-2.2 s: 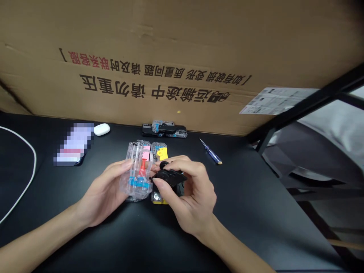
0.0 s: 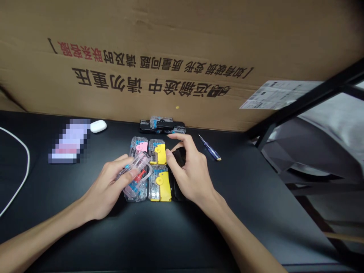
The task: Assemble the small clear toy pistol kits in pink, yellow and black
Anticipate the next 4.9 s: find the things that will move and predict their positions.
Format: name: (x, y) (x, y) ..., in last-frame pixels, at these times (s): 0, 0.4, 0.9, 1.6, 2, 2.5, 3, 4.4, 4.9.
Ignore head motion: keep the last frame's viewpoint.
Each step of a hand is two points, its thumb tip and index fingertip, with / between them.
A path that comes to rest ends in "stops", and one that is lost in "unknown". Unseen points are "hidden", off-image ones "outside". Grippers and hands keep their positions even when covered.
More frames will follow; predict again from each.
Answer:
clear toy pistol body with red trigger: (138, 170) (137, 171) (137, 172) (133, 158) (135, 172) (128, 169) (130, 166) (133, 168) (132, 168)
black toy pistol grip: (180, 157) (178, 161) (172, 167) (162, 179) (166, 190) (174, 182) (171, 170) (169, 152) (166, 157)
left hand: (140, 165)/(136, 182) (139, 167)/(134, 184) (140, 168)/(142, 179) (139, 164)/(139, 151) (140, 175)/(140, 161) (132, 159)/(134, 150) (138, 155)/(140, 152) (144, 166)/(141, 155) (147, 170)/(142, 155)
right hand: (169, 152)/(168, 138) (163, 156)/(163, 141) (145, 178)/(142, 179) (135, 184)/(141, 172) (151, 160)/(146, 179) (164, 151)/(159, 170) (158, 155)/(163, 168) (158, 154)/(151, 149) (157, 155)/(157, 157)

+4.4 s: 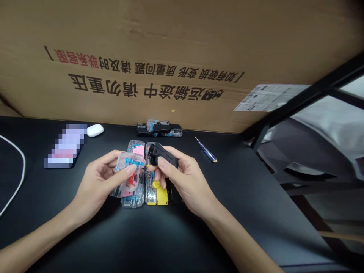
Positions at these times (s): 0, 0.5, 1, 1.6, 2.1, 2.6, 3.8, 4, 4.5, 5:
black toy pistol grip: (163, 156) (161, 161) (160, 166) (160, 169) (160, 170) (159, 171) (159, 163) stops
left hand: (139, 170)/(137, 159) (142, 174)/(138, 159) (142, 172)/(139, 160) (142, 176)/(139, 160) (141, 177)/(138, 159) (142, 177)/(138, 160) (134, 162)/(139, 151) stops
right hand: (152, 158)/(147, 153) (151, 159)/(152, 161) (142, 169)/(145, 168) (141, 171)/(146, 175) (142, 171)/(144, 174) (141, 172)/(143, 175) (152, 157)/(151, 162) (151, 159)/(151, 163) stops

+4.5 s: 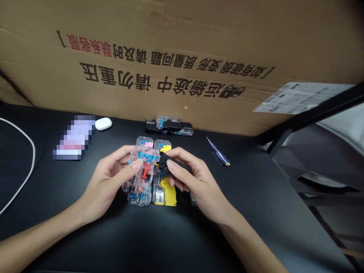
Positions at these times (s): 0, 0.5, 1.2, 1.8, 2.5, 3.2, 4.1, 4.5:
black toy pistol grip: (172, 165) (173, 166) (172, 166) (172, 165) (173, 167) (172, 177) (172, 178) (168, 178)
left hand: (145, 159)/(150, 149) (146, 162)/(150, 149) (150, 168)/(154, 150) (153, 165)/(158, 151) (150, 173)/(155, 156) (147, 173)/(153, 154) (152, 171)/(160, 154) (151, 170)/(157, 155)
right hand: (163, 159)/(162, 162) (164, 159)/(160, 162) (165, 157)/(161, 164) (166, 159)/(161, 166) (166, 162)/(160, 170) (162, 171)/(151, 169) (164, 170)/(161, 163) (161, 168)/(163, 175)

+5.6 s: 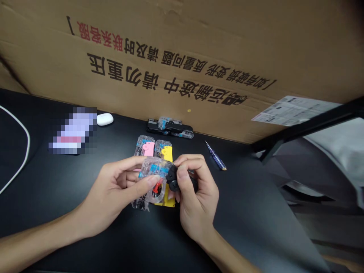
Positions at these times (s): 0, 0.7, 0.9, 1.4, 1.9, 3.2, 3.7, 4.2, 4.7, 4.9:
clear toy pistol body with red trigger: (154, 177) (155, 175) (155, 176) (156, 177) (159, 182) (156, 179) (157, 187) (151, 169) (148, 150) (146, 152)
black toy pistol grip: (180, 179) (178, 186) (178, 188) (178, 189) (178, 194) (180, 198) (181, 189) (178, 185) (172, 169) (171, 168)
left hand: (164, 179)/(169, 163) (162, 180)/(163, 163) (164, 183)/(164, 163) (165, 189)/(164, 165) (165, 194)/(168, 170) (166, 190)/(166, 174) (155, 186)/(165, 177) (138, 179)/(157, 167) (151, 158)/(155, 155) (156, 162)/(155, 159)
right hand: (179, 166)/(175, 175) (177, 172)/(174, 180) (177, 174)/(173, 182) (176, 178)/(174, 184) (176, 185)/(175, 188) (170, 183)/(172, 189) (184, 180)/(178, 170) (173, 187)/(183, 179) (169, 174)/(181, 162) (167, 174)/(180, 164)

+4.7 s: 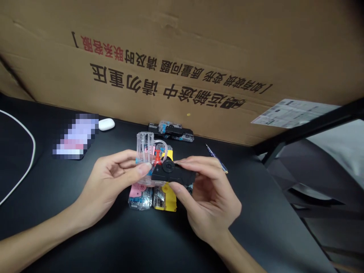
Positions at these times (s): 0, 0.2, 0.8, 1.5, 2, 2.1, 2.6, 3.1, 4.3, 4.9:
clear toy pistol body with red trigger: (148, 155) (146, 157) (148, 155) (152, 158) (149, 156) (148, 156) (149, 162) (155, 170) (151, 158) (147, 157)
black toy pistol grip: (172, 173) (171, 172) (164, 178) (161, 185) (162, 180) (163, 177) (169, 170) (170, 174) (173, 169) (157, 181)
left hand: (151, 163)/(155, 160) (156, 167)/(156, 164) (153, 165)/(150, 153) (158, 174)/(153, 152) (157, 171)/(150, 151) (155, 171)/(152, 151) (156, 174)/(157, 158) (161, 186)/(161, 169) (148, 163)/(156, 151) (142, 150)/(141, 142)
right hand: (169, 179)/(181, 166) (167, 179)/(180, 169) (158, 182)/(172, 175) (151, 186)/(168, 174) (154, 182)/(175, 166) (155, 181)/(178, 164) (166, 171)/(190, 157) (166, 169)/(178, 158) (182, 163)/(177, 169) (150, 188)/(162, 185)

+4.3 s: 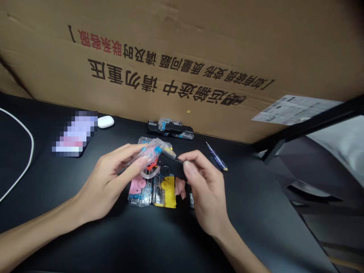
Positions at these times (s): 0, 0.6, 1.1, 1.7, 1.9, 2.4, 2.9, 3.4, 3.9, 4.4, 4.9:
clear toy pistol body with red trigger: (151, 155) (146, 154) (149, 153) (155, 164) (157, 167) (157, 166) (159, 161) (165, 154) (180, 152) (171, 160) (152, 167)
black toy pistol grip: (173, 166) (156, 178) (157, 180) (160, 196) (159, 203) (161, 199) (166, 190) (161, 185) (156, 161) (160, 187) (160, 198)
left hand: (147, 160)/(155, 148) (142, 146)/(140, 139) (151, 158)/(147, 138) (156, 167)/(154, 145) (157, 170)/(156, 146) (156, 165)/(156, 146) (156, 165)/(154, 152) (153, 158)/(151, 146) (159, 167)/(155, 154) (165, 180)/(161, 165) (157, 162)/(152, 155)
right hand: (182, 159)/(177, 166) (150, 184)/(161, 182) (152, 181)/(153, 181) (155, 175)/(148, 166) (155, 178)/(149, 178) (155, 178)/(148, 173) (162, 170)/(159, 170) (163, 168)/(159, 168) (175, 157)/(170, 160) (172, 158)/(163, 166) (157, 172)/(156, 167)

